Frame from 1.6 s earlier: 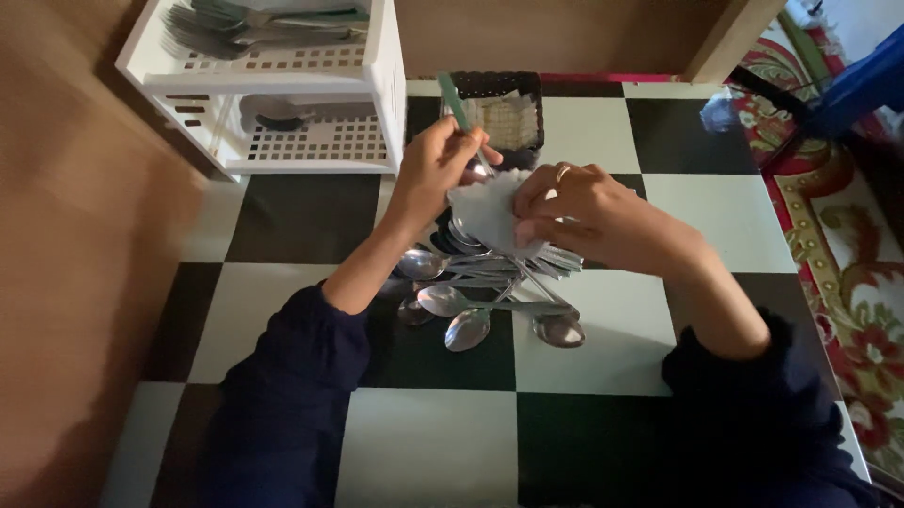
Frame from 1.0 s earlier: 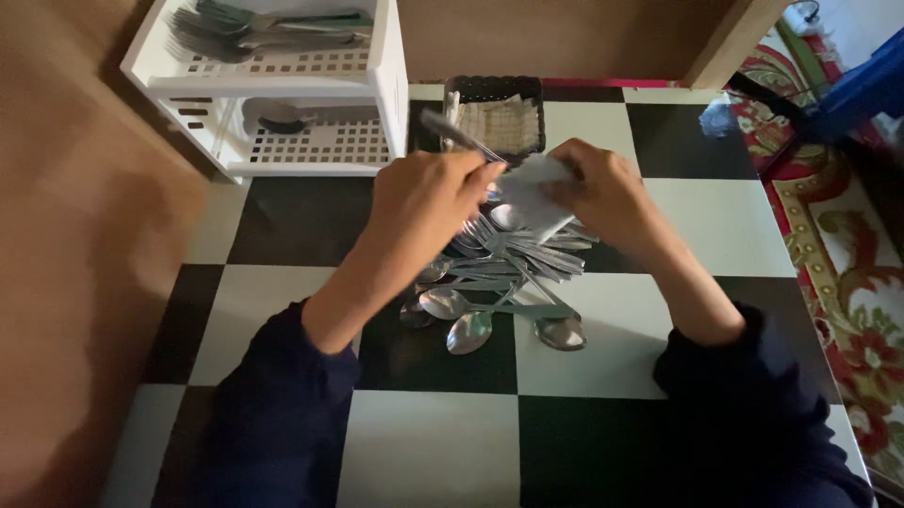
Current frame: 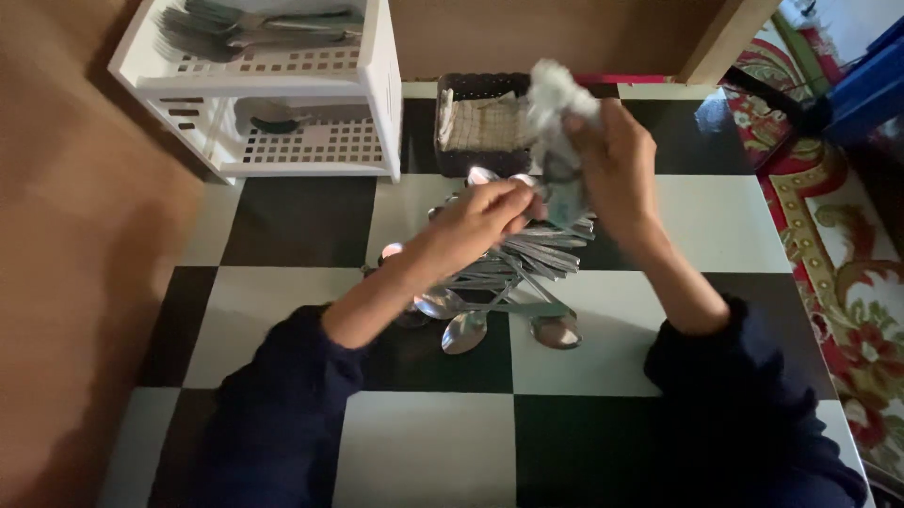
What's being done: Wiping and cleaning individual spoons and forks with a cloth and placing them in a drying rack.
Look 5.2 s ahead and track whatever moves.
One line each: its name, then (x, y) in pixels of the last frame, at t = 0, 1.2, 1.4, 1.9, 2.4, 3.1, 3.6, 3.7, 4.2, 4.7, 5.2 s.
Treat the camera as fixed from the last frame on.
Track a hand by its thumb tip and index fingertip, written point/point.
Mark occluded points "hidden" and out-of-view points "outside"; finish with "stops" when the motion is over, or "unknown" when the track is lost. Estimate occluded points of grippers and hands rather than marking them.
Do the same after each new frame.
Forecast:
pale green cloth: (561, 141) (542, 178) (533, 190) (544, 205) (552, 154) (518, 187) (555, 166) (518, 184) (583, 200) (587, 190) (578, 209)
metal spoon: (548, 176) (512, 143) (512, 160) (513, 204) (486, 223) (462, 135) (461, 137) (464, 136) (424, 220) (261, 116) (301, 110)
left hand: (527, 193)/(536, 221) (504, 178)/(502, 165) (499, 179)/(510, 163) (511, 206)/(517, 200) (509, 210)/(506, 196) (479, 155)/(475, 151) (479, 146)/(458, 132) (491, 156)/(470, 140) (427, 237)/(434, 225) (282, 137)/(283, 131) (322, 103)/(320, 100)
right hand: (564, 140)/(574, 139) (549, 180)/(561, 170) (561, 196)/(549, 180) (586, 198)/(557, 171) (567, 158)/(566, 128) (545, 211)/(529, 179) (570, 190)/(566, 158) (544, 201)/(531, 163) (608, 206)/(605, 184) (611, 207)/(607, 188) (602, 217)/(595, 198)

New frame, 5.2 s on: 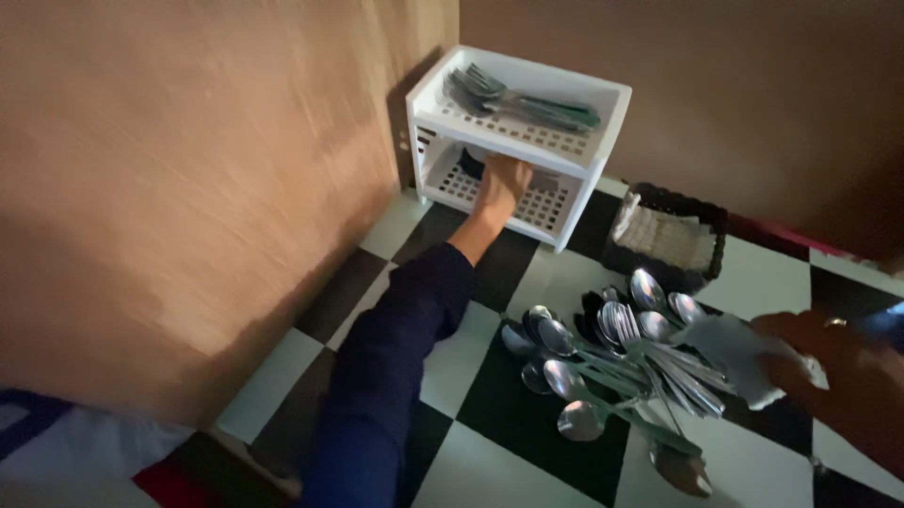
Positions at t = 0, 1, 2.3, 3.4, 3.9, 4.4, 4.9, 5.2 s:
pale green cloth: (739, 356) (726, 358) (759, 330) (723, 316) (744, 310) (724, 321) (785, 318) (747, 283)
metal spoon: hidden hidden hidden (699, 322) (729, 304) (694, 298) (700, 336) (695, 326)
left hand: (522, 167)/(520, 164) (516, 168)/(529, 156) (682, 340)/(689, 328) (743, 256)/(745, 251) (724, 266)/(699, 258) (676, 337)/(675, 296) (685, 347)/(687, 354) (694, 331)/(704, 335)
right hand: (767, 375)/(763, 353) (759, 373)/(746, 340) (784, 344)/(808, 318) (725, 320)/(737, 301) (766, 291)/(764, 283) (769, 295)/(760, 277) (818, 293)/(827, 295) (739, 306)/(746, 296)

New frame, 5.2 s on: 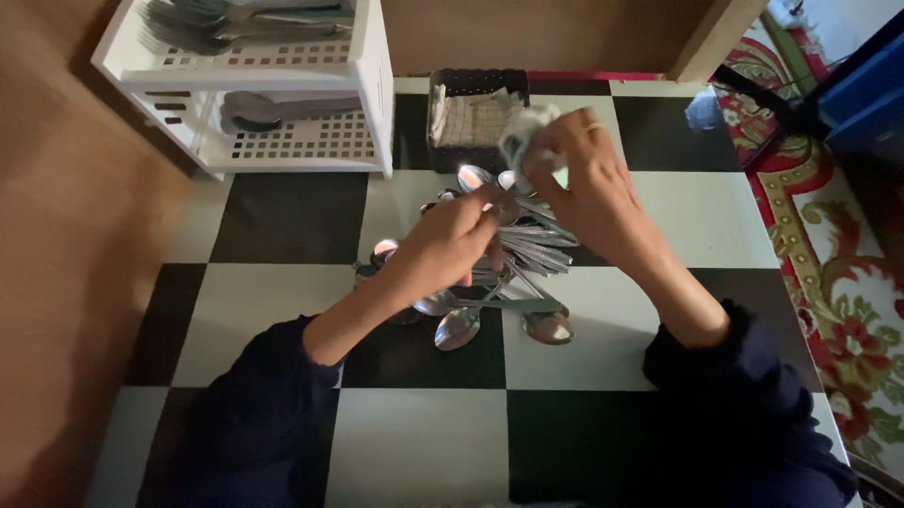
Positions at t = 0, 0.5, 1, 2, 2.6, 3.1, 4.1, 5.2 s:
pale green cloth: (528, 144) (584, 187) (590, 189) (517, 182) (533, 154) (530, 149) (524, 147) (549, 138)
metal spoon: (501, 206) (512, 203) (500, 211) (474, 193) (527, 198) (535, 200) (524, 193) (521, 192)
left hand: (498, 213)/(515, 211) (494, 211)/(512, 221) (482, 220)/(496, 232) (473, 203)/(486, 204) (529, 226)/(538, 196) (536, 226)/(557, 231) (520, 212)/(530, 216) (506, 206)/(526, 225)
right hand: (529, 170)/(532, 158) (574, 151)/(562, 148) (592, 156)/(588, 150) (514, 184)/(521, 140) (558, 137)/(545, 128) (563, 124)/(536, 139) (555, 141)/(534, 134) (563, 137)/(550, 119)

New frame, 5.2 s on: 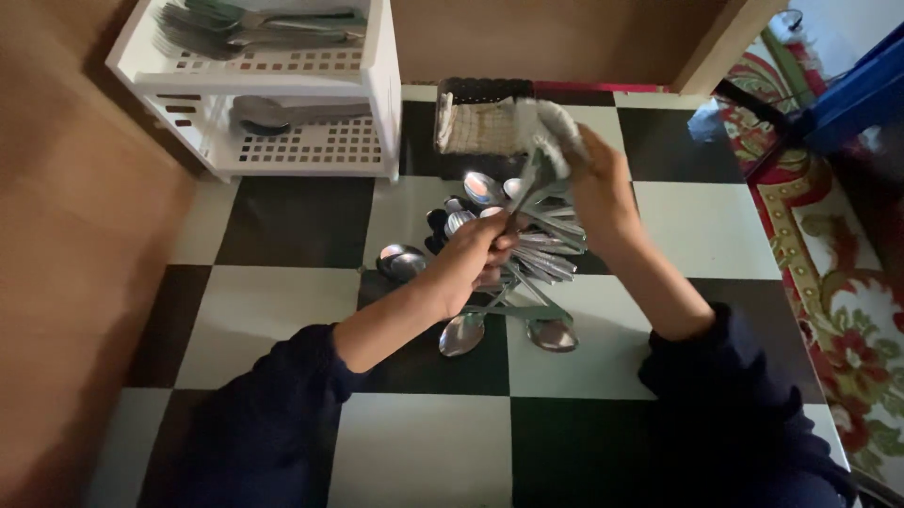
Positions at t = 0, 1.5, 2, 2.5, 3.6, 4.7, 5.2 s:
pale green cloth: (548, 148) (535, 204) (571, 172) (483, 196) (530, 191) (543, 191) (563, 191)
metal spoon: (520, 200) (511, 201) (526, 211) (454, 154) (490, 167) (491, 144) (508, 166)
left hand: (505, 213)/(525, 232) (497, 209)/(503, 196) (513, 227)/(513, 215) (451, 190)/(464, 173) (489, 174)/(487, 157) (488, 187)/(473, 175) (477, 192)/(456, 193)
right hand: (562, 147)/(550, 129) (556, 216)/(548, 184) (578, 177)/(595, 156) (538, 240)/(490, 211) (563, 163)/(564, 194) (533, 188)/(562, 190) (546, 194)/(547, 178)

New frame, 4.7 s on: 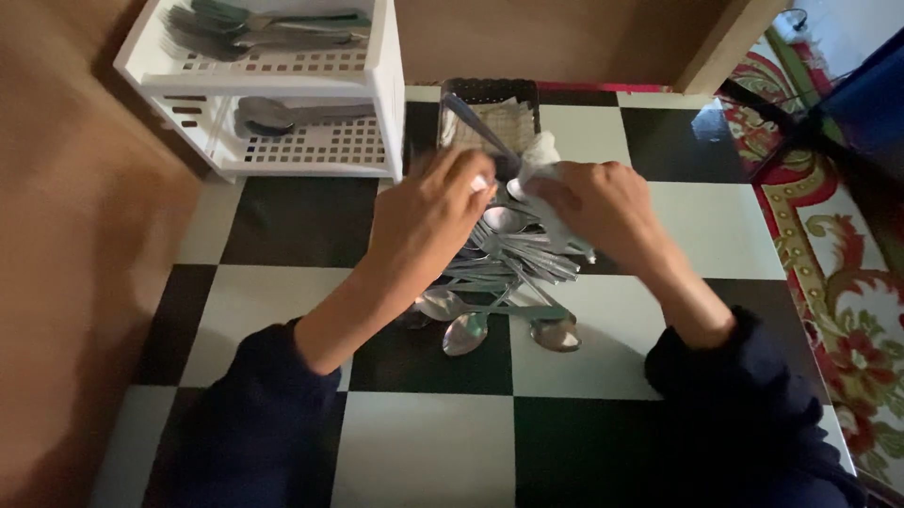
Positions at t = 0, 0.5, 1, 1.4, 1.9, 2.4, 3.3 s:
pale green cloth: (548, 190) (568, 191) (528, 167) (529, 175) (550, 187) (546, 196) (505, 207)
metal spoon: (494, 144) (513, 165) (529, 185) (539, 151) (508, 191) (514, 211) (451, 160)
left hand: (492, 187)/(477, 175) (481, 193)/(460, 194) (522, 234)/(541, 234) (532, 235)/(544, 271) (501, 214)/(512, 194) (515, 225)/(509, 215) (472, 180)/(465, 172)
right hand: (538, 188)/(568, 189) (550, 193)/(552, 178) (549, 160)/(533, 176) (552, 155)/(528, 178) (557, 211)/(572, 209) (558, 226)/(556, 200) (537, 230)/(529, 213)

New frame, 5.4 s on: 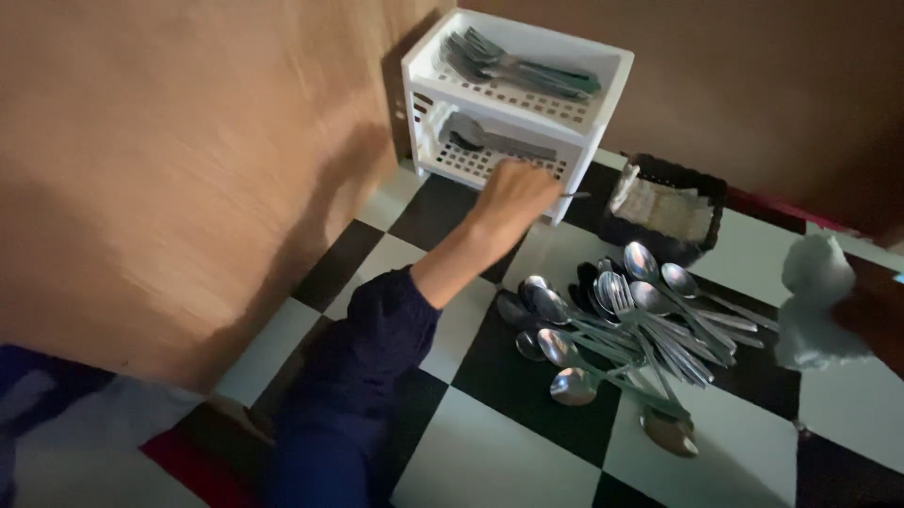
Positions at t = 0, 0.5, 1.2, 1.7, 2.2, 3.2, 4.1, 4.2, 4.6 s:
pale green cloth: hidden hidden (772, 320) (764, 319) (783, 304) (728, 260) (793, 278) (752, 299) (764, 279)
metal spoon: (544, 193) (490, 132) (498, 139) (509, 153) stops
metal spoon: (677, 319) (677, 319) (677, 319) (677, 319) (684, 303) (703, 228) (726, 344) (725, 361) (709, 359)
left hand: (543, 195)/(542, 201) (503, 138)/(507, 131) (509, 143)/(511, 141) (561, 217)/(563, 212) (684, 314)/(690, 297) (695, 268)/(706, 249) (724, 328)/(736, 336) (719, 347)/(725, 352) (711, 345)/(713, 356)

